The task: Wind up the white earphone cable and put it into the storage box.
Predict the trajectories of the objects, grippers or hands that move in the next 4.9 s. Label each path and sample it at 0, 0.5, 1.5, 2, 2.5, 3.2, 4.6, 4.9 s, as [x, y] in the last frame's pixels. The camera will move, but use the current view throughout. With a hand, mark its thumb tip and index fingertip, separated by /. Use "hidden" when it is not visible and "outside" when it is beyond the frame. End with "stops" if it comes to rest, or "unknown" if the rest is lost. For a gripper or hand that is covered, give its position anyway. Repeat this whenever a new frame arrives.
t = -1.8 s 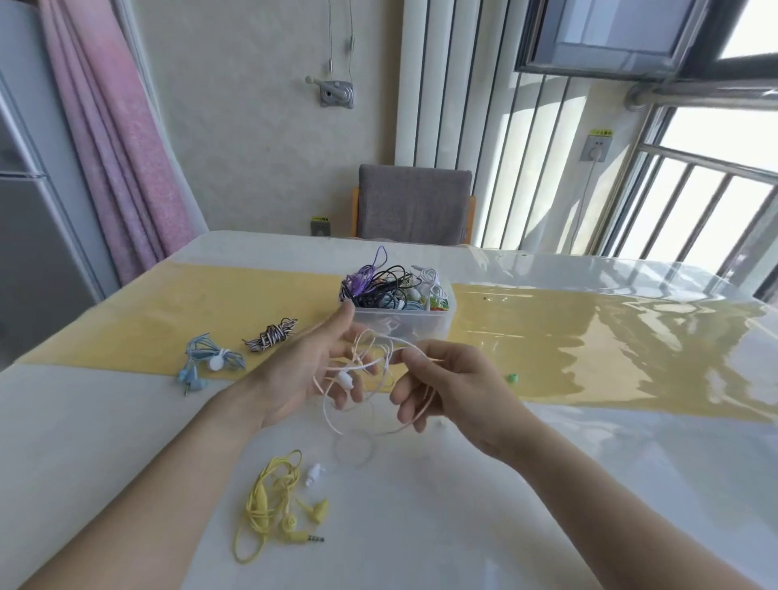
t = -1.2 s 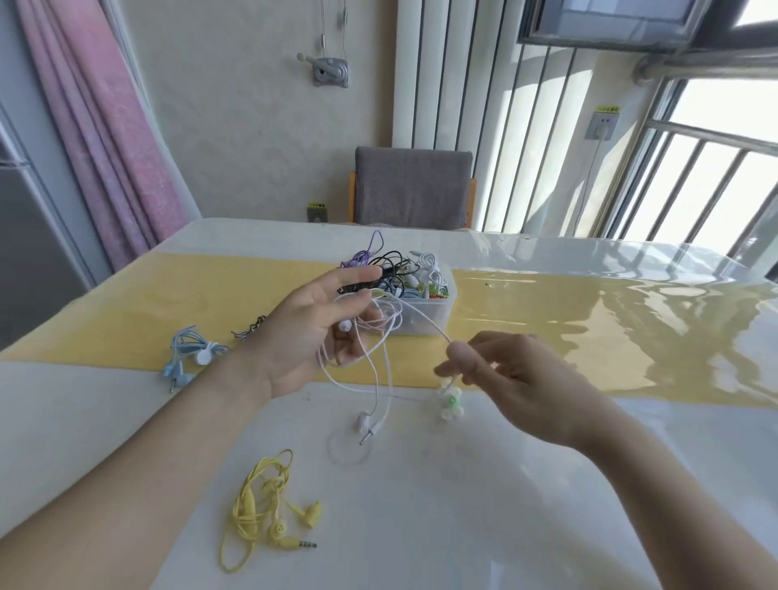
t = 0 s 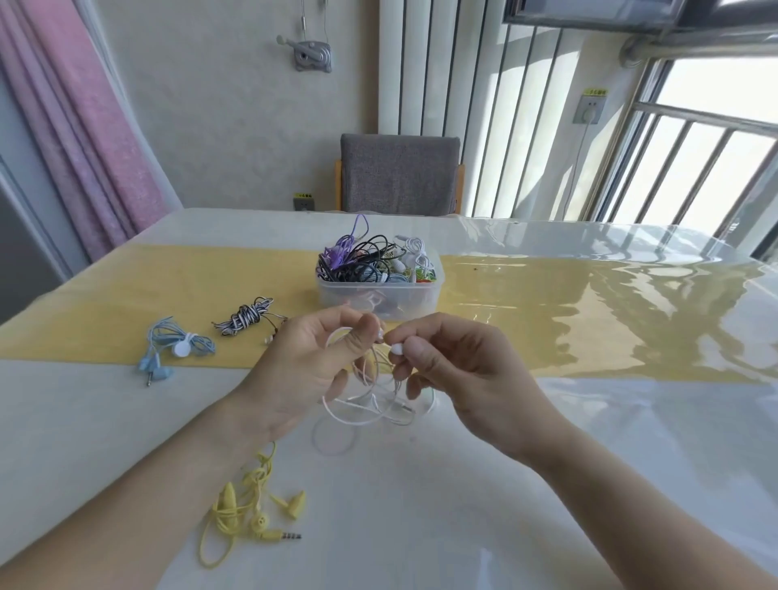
white earphones: [371, 387] [376, 400] [374, 408] [374, 408] [371, 412] [366, 418] [376, 412] [364, 402]
white silicone ear tip: [396, 349] [408, 333] [404, 344] [403, 347] [399, 353] [400, 361] [399, 348] [383, 341]
left hand: [377, 320]/[382, 338] [395, 344]/[400, 334] [396, 346]/[386, 342] [397, 352]/[385, 347] [396, 355]/[384, 356] [404, 359]/[391, 360] [396, 342]/[400, 355] [385, 337]/[396, 345]
right hand: [408, 346]/[389, 346] [417, 335]/[403, 338] [412, 345]/[399, 348] [409, 348]/[393, 353] [406, 353]/[392, 359] [399, 367]/[382, 363] [401, 358]/[403, 347] [454, 332]/[442, 322]

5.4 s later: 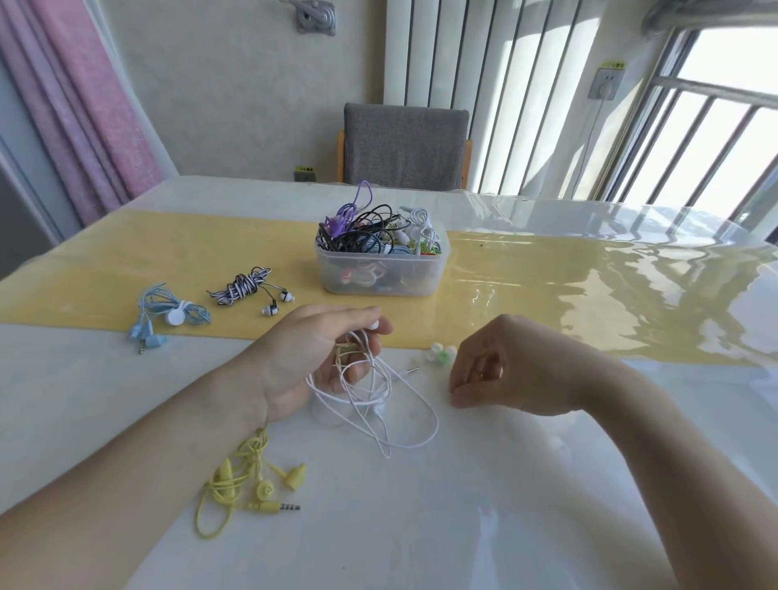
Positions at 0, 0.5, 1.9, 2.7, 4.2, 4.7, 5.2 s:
white earphones: [360, 380] [341, 384] [380, 367] [376, 366] [379, 377] [387, 384] [388, 381]
white silicone ear tip: [373, 325] [355, 330] [358, 310] [359, 308] [360, 321] stops
white silicone ear tip: [456, 397] hidden [406, 309] [408, 305] [400, 322] stops
left hand: [383, 312]/[392, 332] [372, 311]/[365, 342] [396, 315]/[400, 302] [398, 312]/[398, 301] [395, 320]/[401, 311] [397, 332]/[408, 322] [398, 324]/[402, 319]
right hand: [452, 400]/[456, 396] [390, 403]/[374, 387] [418, 317]/[412, 304] [421, 318]/[412, 304] [405, 328]/[405, 324] [413, 328]/[410, 325] [416, 323]/[403, 315]

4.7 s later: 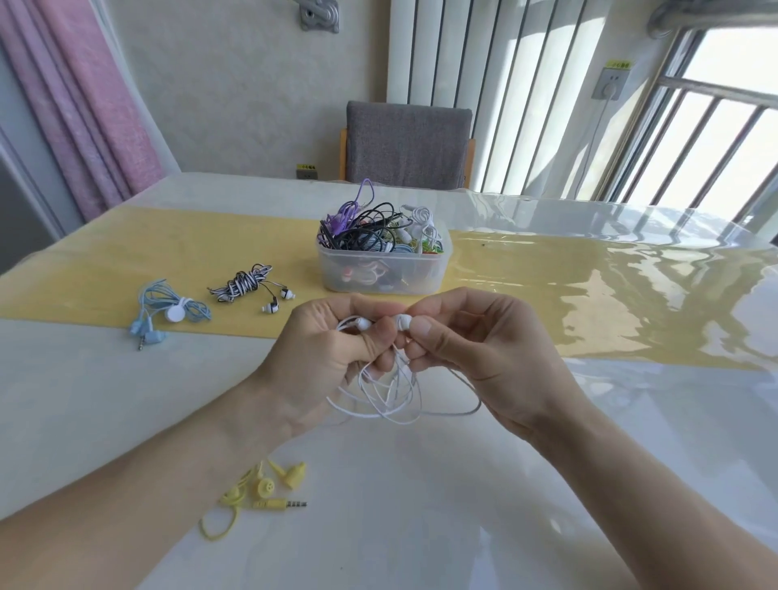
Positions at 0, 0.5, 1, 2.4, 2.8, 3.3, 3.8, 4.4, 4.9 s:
white earphones: [387, 383] [388, 380] [385, 377] [393, 230] [412, 190] [383, 212] [353, 203] hidden hidden
left hand: [397, 331]/[409, 321] [399, 322]/[403, 318] [395, 314]/[399, 308] [388, 197]/[413, 235] [402, 170]/[406, 174] [368, 178]/[380, 174] [381, 227]/[383, 235] [382, 218]/[385, 221] [381, 224]/[375, 187]
right hand: [414, 327]/[411, 324] [416, 322]/[404, 314] [407, 328]/[410, 312] [393, 213]/[385, 213] [412, 131]/[415, 122] [394, 207]/[390, 206] [375, 202]/[375, 226] [358, 212]/[375, 203] [355, 192]/[373, 200]

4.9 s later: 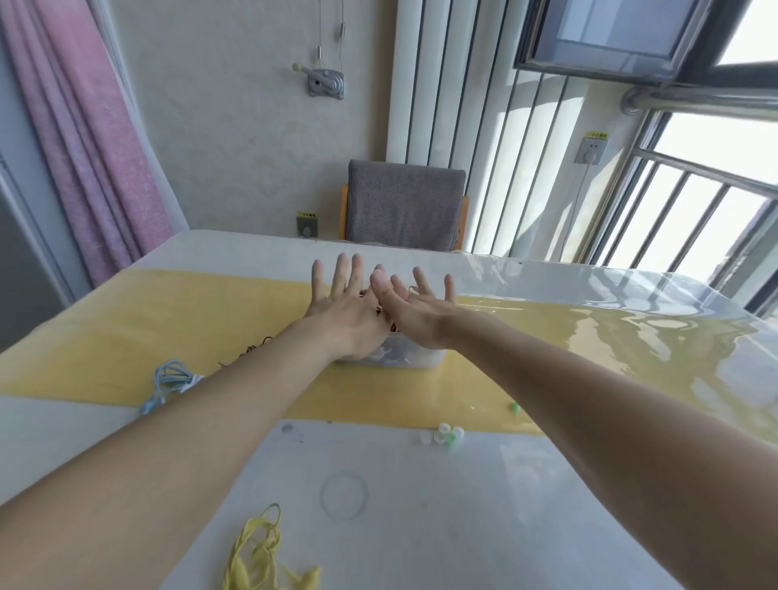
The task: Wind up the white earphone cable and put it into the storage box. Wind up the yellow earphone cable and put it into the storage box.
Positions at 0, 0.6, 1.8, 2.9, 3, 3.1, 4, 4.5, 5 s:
yellow earphones: [261, 557] outside [406, 449] [404, 435] [405, 431] [409, 430] [402, 435] [384, 462] [387, 484]
left hand: [389, 303]/[382, 265] outside/[255, 508] [448, 423]/[435, 425] [437, 410]/[432, 439] [442, 415]/[436, 420] [443, 419]/[439, 417] [439, 408]/[428, 437] [404, 394]/[410, 428] [419, 416]/[424, 452]
right hand: [367, 278]/[379, 275] [357, 318]/[357, 293] [439, 453]/[433, 440] [442, 427]/[432, 432] [443, 424]/[441, 440] [445, 422]/[444, 442] [423, 452]/[430, 452] [503, 408]/[494, 406] [474, 424]/[469, 432]

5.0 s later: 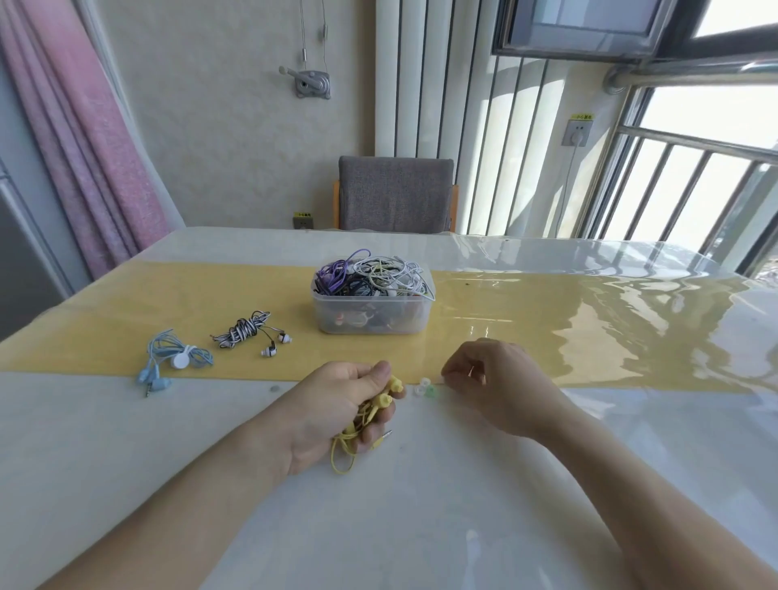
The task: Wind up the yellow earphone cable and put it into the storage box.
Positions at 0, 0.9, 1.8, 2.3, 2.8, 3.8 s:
yellow earphones: [362, 420] [374, 413] [371, 416] [370, 423] [371, 432] [377, 441]
left hand: [394, 363]/[401, 396] [391, 349]/[403, 369] [393, 349]/[400, 370] [396, 348]/[399, 370] [395, 354]/[398, 375] [394, 360]/[399, 381]
right hand: [454, 376]/[447, 382] [408, 380]/[404, 371] [412, 378]/[402, 371] [412, 374]/[402, 368] [411, 382]/[405, 370] [407, 385]/[413, 385]

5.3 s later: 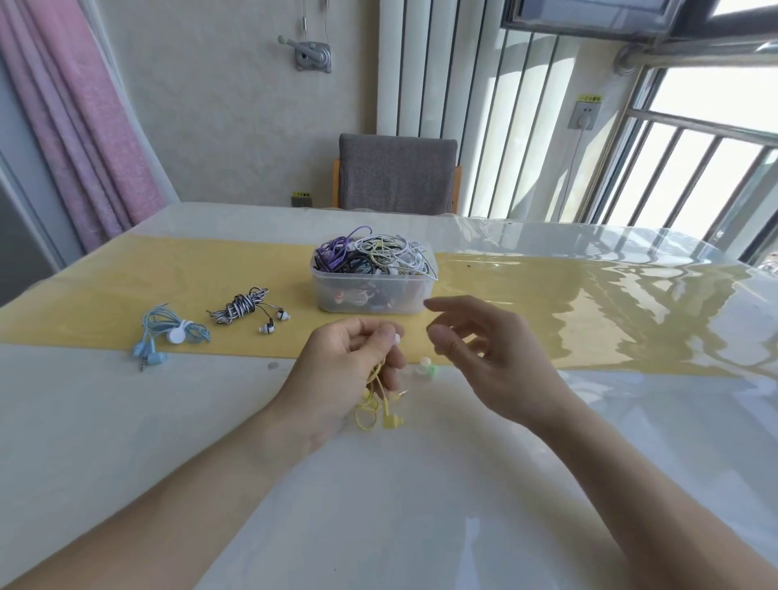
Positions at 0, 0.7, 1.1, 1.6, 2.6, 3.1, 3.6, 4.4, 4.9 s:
yellow earphones: [376, 395] [360, 388] [357, 377] [376, 391] [372, 407] [368, 411] [369, 424] stops
white silicone ear tip: [396, 338] [365, 374] [374, 366] hidden hidden hidden hidden hidden hidden
white silicone ear tip: hidden hidden hidden hidden [407, 338] [412, 339] [405, 359] stops
left hand: [390, 331]/[401, 337] [393, 405]/[379, 385] [387, 372]/[392, 374] [400, 345]/[410, 343] [397, 332]/[405, 326] [401, 336]/[402, 337] [396, 352]/[398, 351] [395, 351]/[402, 351] [401, 347]/[403, 356]
right hand: [434, 331]/[422, 313] [434, 365]/[428, 367] [431, 357]/[422, 361] [422, 334]/[423, 320] [415, 343]/[409, 338] [423, 350]/[409, 344] [409, 361]/[408, 355] [412, 369]/[394, 362] [411, 355]/[409, 349]

